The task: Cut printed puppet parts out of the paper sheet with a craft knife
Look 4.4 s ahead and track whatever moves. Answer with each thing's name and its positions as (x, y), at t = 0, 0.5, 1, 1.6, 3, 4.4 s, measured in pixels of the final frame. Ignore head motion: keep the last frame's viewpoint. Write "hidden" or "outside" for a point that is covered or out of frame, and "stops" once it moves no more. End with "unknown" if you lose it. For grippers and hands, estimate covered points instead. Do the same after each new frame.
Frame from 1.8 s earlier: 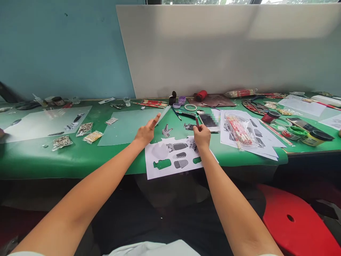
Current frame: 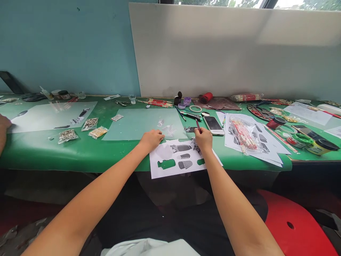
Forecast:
craft knife: (198, 126) (202, 126) (202, 126) (203, 126) (185, 121) (184, 129)
printed paper sheet with cut-out holes: (183, 156) (183, 156) (183, 156) (183, 156) (183, 156) (173, 147)

